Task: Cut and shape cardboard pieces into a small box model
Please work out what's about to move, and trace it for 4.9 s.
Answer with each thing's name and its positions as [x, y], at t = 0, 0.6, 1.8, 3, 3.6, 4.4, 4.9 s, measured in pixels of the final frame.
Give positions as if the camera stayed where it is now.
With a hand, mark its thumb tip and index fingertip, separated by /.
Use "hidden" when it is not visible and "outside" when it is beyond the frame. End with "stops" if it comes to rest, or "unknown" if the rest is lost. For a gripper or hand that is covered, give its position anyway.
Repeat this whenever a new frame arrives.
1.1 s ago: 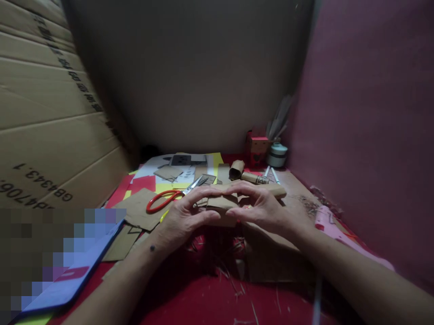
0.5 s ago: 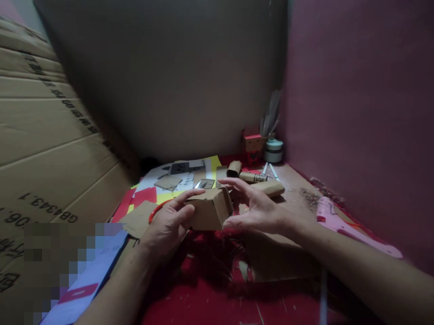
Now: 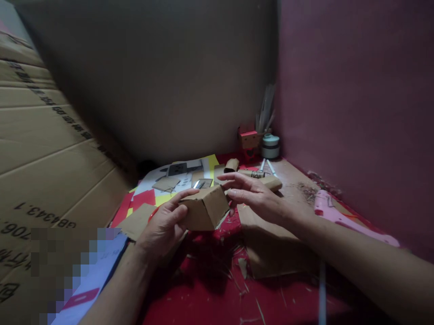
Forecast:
folded brown cardboard strip: [205, 209] [212, 209] [218, 215] [211, 204] [206, 202] [204, 184] [203, 184]
left hand: [189, 206]/[195, 192] [207, 213]/[207, 193] [211, 220]/[208, 203] [209, 209]/[205, 198] [203, 206]/[203, 198] [209, 204]/[210, 199] [207, 201]/[208, 208]
right hand: [228, 194]/[218, 179] [220, 217]/[214, 185] [225, 232]/[211, 193] [221, 208]/[216, 199] [217, 205]/[221, 199] [216, 194]/[220, 201] [213, 196]/[218, 205]

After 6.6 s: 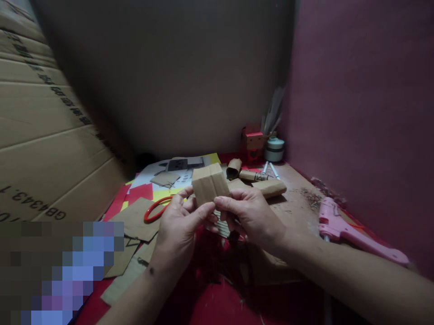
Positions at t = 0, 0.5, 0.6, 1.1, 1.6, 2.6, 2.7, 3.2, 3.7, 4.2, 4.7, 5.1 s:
folded brown cardboard strip: [211, 186] [205, 185] [208, 181] [210, 196] [200, 205] [215, 187] [214, 187] [212, 189] [209, 189] [217, 196] [217, 201] [212, 207]
left hand: [217, 205]/[203, 193] [219, 213]/[218, 213] [215, 209]/[217, 205] [216, 213]/[218, 207] [202, 210]/[207, 213] [222, 216]/[219, 230] [221, 217]/[218, 232] [217, 219]/[213, 231] [217, 217]/[209, 231] [222, 230]/[213, 237] [210, 211]/[213, 213] [203, 204]/[195, 216]
right hand: [214, 200]/[223, 216] [216, 211]/[220, 222] [220, 210]/[221, 222] [214, 225]/[212, 229] [207, 232]/[215, 239] [216, 205]/[229, 234] [215, 207]/[229, 235] [218, 200]/[226, 238] [223, 202]/[235, 225] [229, 197]/[229, 179] [227, 197]/[222, 192] [225, 226]/[210, 179]

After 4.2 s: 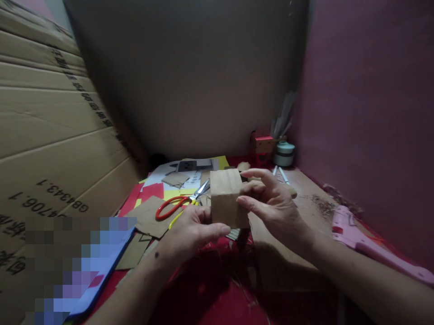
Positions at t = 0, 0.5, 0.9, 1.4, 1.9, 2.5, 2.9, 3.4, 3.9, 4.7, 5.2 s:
folded brown cardboard strip: [228, 198] [227, 203] [223, 208] [224, 205] [219, 201] [227, 203] [227, 214] [226, 218] [224, 220] stops
left hand: [233, 231]/[223, 238] [220, 212]/[223, 214] [214, 205]/[206, 216] [231, 221]/[220, 186] [224, 220]/[216, 187] [231, 222]/[216, 194] [224, 231]/[224, 211] [219, 235]/[223, 212] [217, 240]/[223, 215] [213, 243]/[222, 212] [213, 234]/[213, 205]
right hand: [240, 199]/[241, 182] [238, 199]/[233, 194] [235, 228]/[223, 181] [231, 234]/[220, 185] [228, 223]/[218, 186] [239, 205]/[238, 194] [245, 221]/[226, 197] [239, 231]/[220, 202] [237, 235]/[223, 206] [235, 238]/[222, 206] [235, 238]/[218, 212]

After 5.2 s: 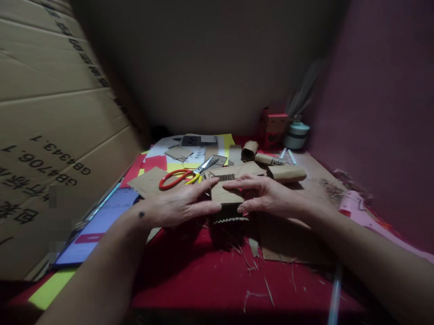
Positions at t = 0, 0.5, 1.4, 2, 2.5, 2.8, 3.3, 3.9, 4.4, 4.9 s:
left hand: [216, 205]/[217, 179] [221, 200]/[219, 180] [217, 200]/[224, 180] [216, 213]/[229, 186] [217, 208]/[230, 183] [221, 206]/[232, 183] [220, 195]/[227, 190] [221, 195]/[227, 186] [217, 213]/[230, 185] [229, 217]/[232, 184]
right hand: [238, 210]/[223, 186] [240, 212]/[223, 187] [213, 206]/[229, 186] [217, 201]/[225, 188] [212, 204]/[226, 189] [210, 205]/[226, 190] [214, 202]/[225, 189] [223, 196]/[224, 191] [226, 198]/[224, 191] [230, 191]/[220, 188]

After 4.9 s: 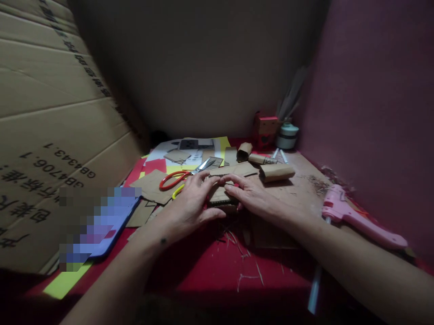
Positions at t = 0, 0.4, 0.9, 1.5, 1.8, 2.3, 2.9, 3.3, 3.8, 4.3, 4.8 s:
left hand: [224, 212]/[226, 182] [231, 207]/[226, 180] [235, 202]/[231, 183] [230, 197]/[228, 186] [231, 202]/[231, 181] [227, 206]/[228, 178] stops
right hand: [224, 188]/[215, 185] [226, 188]/[216, 188] [226, 189]/[217, 188] [230, 204]/[216, 183] [229, 203]/[216, 182] [230, 205]/[216, 183] [230, 206]/[217, 183] [231, 208]/[217, 184] [231, 194]/[217, 184] [231, 196]/[219, 183] [231, 192]/[219, 183]

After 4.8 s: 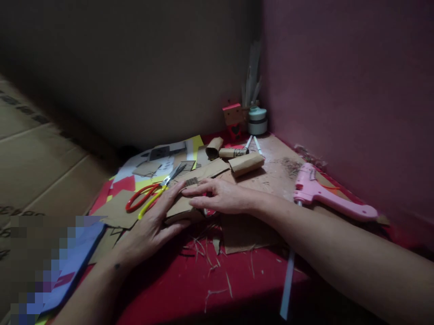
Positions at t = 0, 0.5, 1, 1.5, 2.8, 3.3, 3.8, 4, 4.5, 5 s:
folded brown cardboard strip: [182, 209] [185, 207] [180, 211] [182, 210] [169, 192] [168, 191] [165, 223] [164, 228] [164, 217] [159, 223]
left hand: [189, 219]/[186, 182] [191, 221]/[179, 179] [164, 210]/[175, 192] [172, 211]/[180, 191] [160, 207]/[158, 173] [157, 206]/[159, 180] [146, 213]/[155, 193] [144, 211]/[152, 197] [145, 204]/[163, 193] [150, 217]/[157, 198]
right hand: [190, 202]/[180, 194] [191, 217]/[178, 197] [192, 216]/[177, 197] [192, 217]/[178, 198] [180, 206]/[168, 175] [175, 204]/[168, 177] [160, 195]/[168, 194] [160, 202]/[164, 202] [163, 198]/[161, 192] [159, 207]/[152, 203]

